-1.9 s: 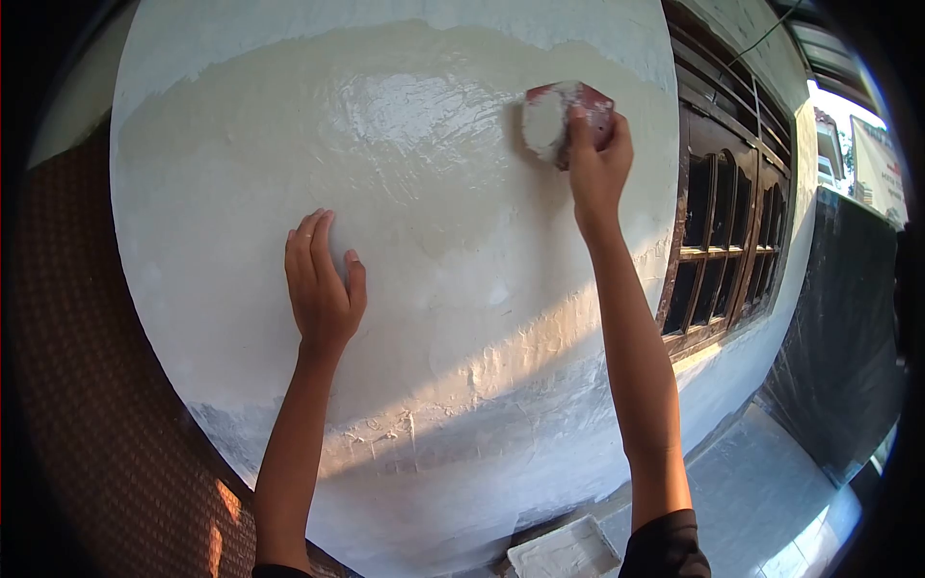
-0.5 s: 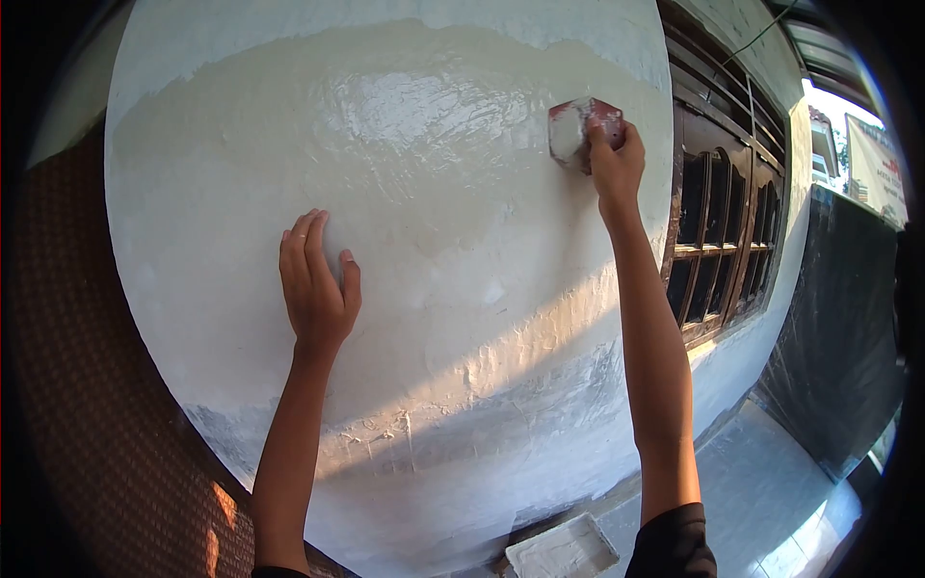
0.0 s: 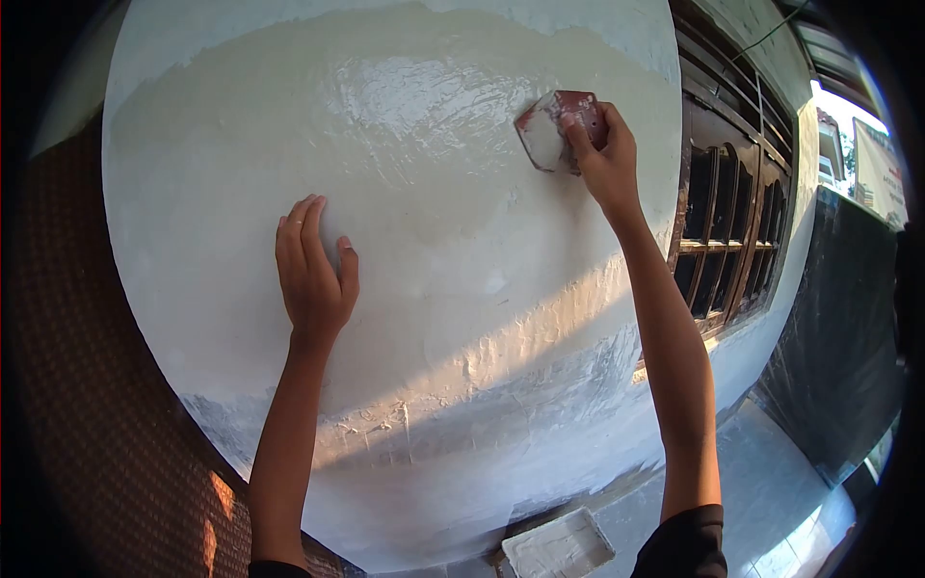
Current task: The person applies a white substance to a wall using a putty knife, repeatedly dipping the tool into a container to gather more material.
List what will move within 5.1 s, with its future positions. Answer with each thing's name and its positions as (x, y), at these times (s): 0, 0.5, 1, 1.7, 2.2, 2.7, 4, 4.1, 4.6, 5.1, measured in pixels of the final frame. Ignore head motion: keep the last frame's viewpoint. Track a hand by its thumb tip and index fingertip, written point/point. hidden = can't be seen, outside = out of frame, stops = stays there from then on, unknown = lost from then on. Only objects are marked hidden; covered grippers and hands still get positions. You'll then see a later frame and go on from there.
red plastic putty scraper: (558, 130) (614, 119) (618, 120) (585, 125) (576, 134) (567, 125) (585, 87) (582, 87) (593, 125) (571, 147)
right hand: (585, 111)/(595, 106) (613, 110)/(619, 114) (614, 109)/(619, 112) (598, 112)/(605, 109) (594, 116)/(600, 112) (589, 108)/(595, 106) (583, 73)/(592, 79) (579, 81)/(585, 84) (600, 115)/(609, 115) (596, 133)/(602, 131)

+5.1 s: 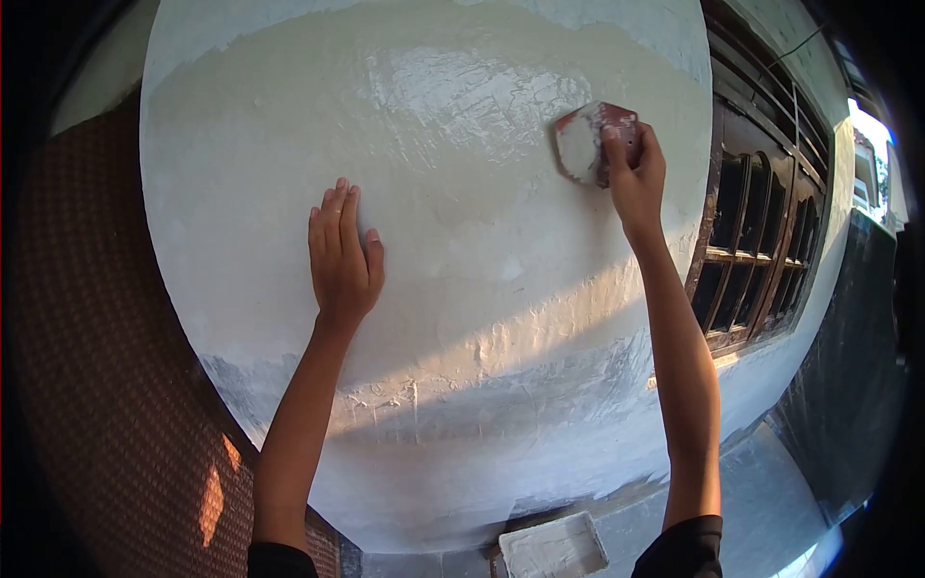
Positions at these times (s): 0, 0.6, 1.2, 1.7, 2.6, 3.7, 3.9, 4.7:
red plastic putty scraper: (596, 142) (586, 143) (621, 148) (606, 270) (564, 567) outside stops
left hand: (364, 234)/(354, 189) (368, 239)/(353, 190) (383, 264)/(363, 216) (391, 354)/(377, 314) outside outside stops
right hand: (620, 128)/(628, 127) (612, 130)/(619, 129) (623, 143)/(629, 140) (620, 258)/(617, 265) (568, 560)/(570, 559) outside outside outside/(527, 576)

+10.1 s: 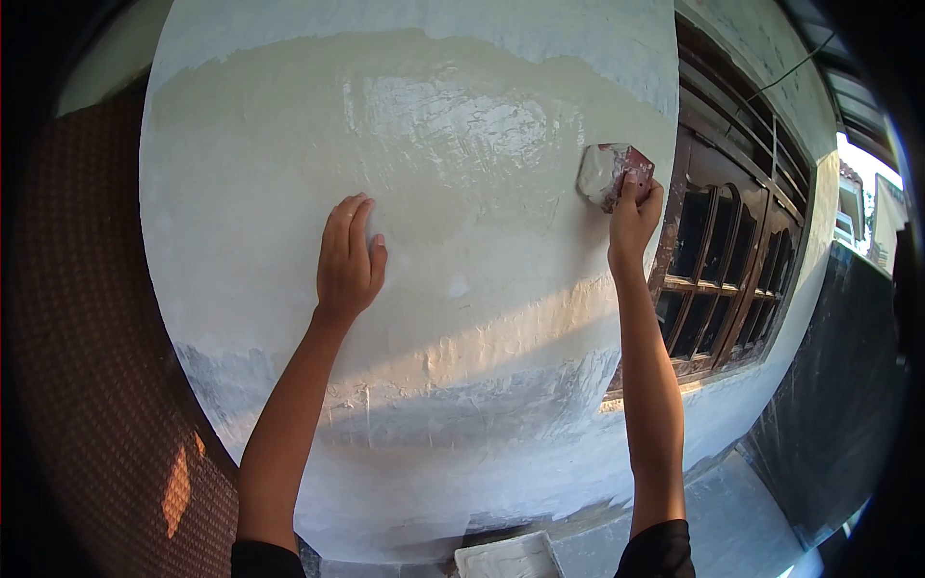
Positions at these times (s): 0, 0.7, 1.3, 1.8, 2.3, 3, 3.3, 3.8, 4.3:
red plastic putty scraper: (616, 175) (614, 196) (613, 181) (561, 174) (607, 148) (523, 243) (501, 260) (495, 285) (521, 251)
right hand: (621, 173)/(621, 175) (619, 198)/(618, 197) (615, 178)/(617, 178) (587, 164)/(593, 160) (614, 143)/(615, 144) (537, 275)/(517, 246) (502, 295)/(492, 265) (501, 324)/(486, 292) (534, 268)/(533, 252)

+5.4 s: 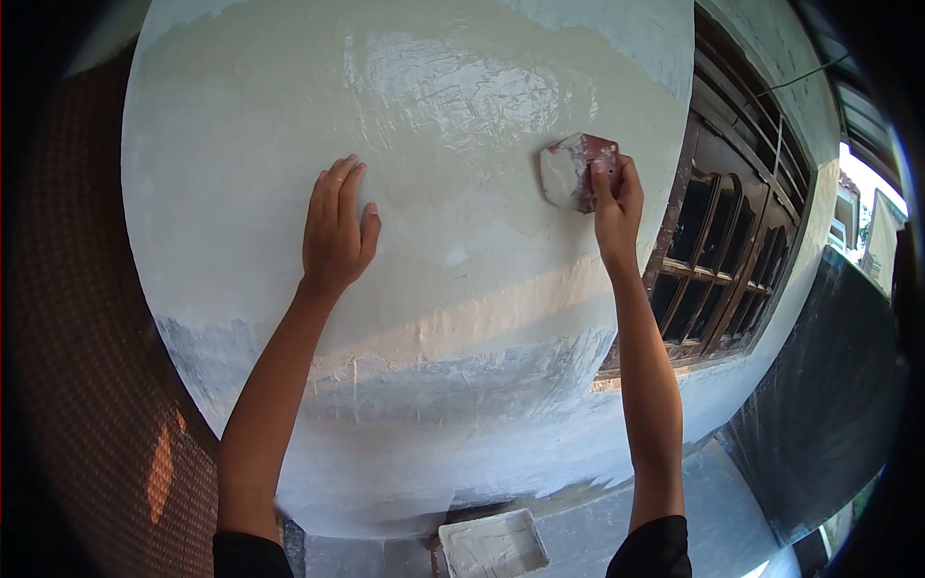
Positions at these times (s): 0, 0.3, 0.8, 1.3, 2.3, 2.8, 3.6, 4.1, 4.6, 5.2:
red plastic putty scraper: (580, 171) (587, 161) (578, 185) (572, 205) (594, 149) (553, 158) (598, 131) (598, 116) (588, 151) (595, 179)
right hand: (594, 165)/(593, 161) (604, 154)/(600, 152) (589, 181)/(591, 177) (597, 193)/(598, 190) (605, 144)/(604, 143) (583, 142)/(584, 136) (613, 129)/(613, 128) (605, 108)/(608, 108) (617, 141)/(615, 138) (626, 168)/(623, 165)

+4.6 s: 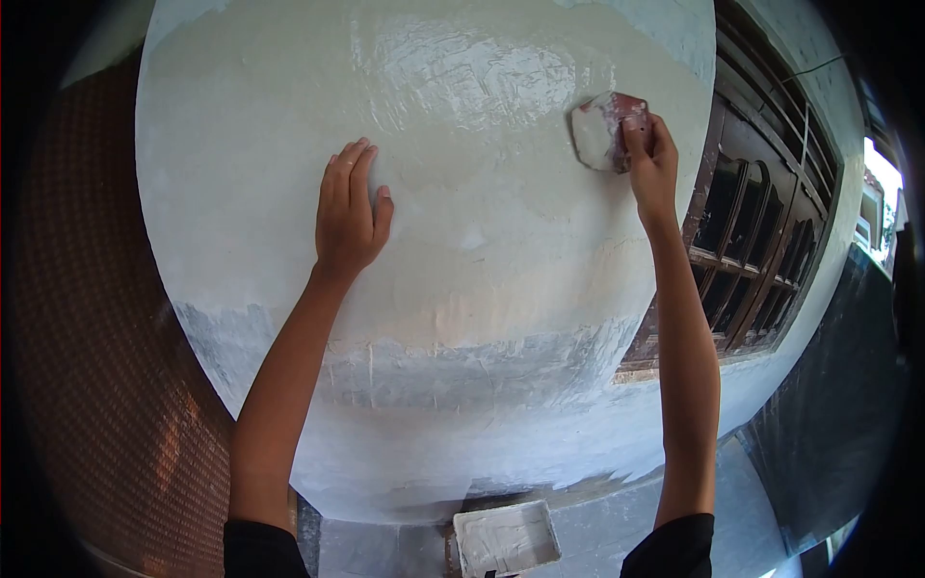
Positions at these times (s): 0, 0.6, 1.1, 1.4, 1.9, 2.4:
red plastic putty scraper: (610, 130) (617, 159) (642, 154) (641, 137) (613, 134) (572, 152)
right hand: (640, 119)/(638, 117) (650, 147)/(647, 145) (653, 155)/(649, 151) (646, 134)/(645, 135) (620, 127)/(623, 126) (598, 140)/(605, 128)

